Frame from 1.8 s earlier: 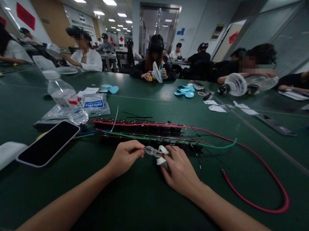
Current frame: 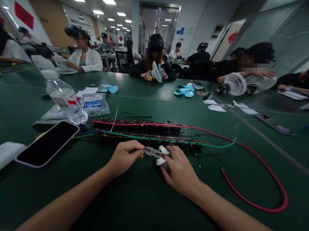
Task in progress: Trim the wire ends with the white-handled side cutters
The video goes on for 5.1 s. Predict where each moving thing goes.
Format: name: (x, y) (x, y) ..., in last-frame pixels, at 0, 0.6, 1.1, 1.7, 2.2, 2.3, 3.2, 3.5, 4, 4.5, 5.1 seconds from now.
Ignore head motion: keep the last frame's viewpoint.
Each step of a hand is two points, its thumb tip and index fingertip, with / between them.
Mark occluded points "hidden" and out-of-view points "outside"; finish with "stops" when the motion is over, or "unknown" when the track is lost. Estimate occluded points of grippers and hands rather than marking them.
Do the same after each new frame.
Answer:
right hand: (163, 163)/(160, 157) (162, 164)/(161, 160) (162, 164)/(163, 163) (163, 162)/(160, 156) stops

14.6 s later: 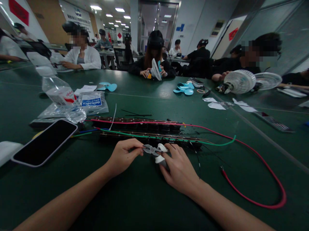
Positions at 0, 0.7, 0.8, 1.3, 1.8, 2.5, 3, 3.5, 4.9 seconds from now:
right hand: (162, 162)/(159, 153) (162, 161)/(158, 153) (161, 161)/(158, 154) (161, 161)/(159, 155) (162, 163)/(162, 163) (162, 161)/(159, 153) (162, 162)/(159, 154) (162, 162)/(159, 153) (164, 161)/(162, 158)

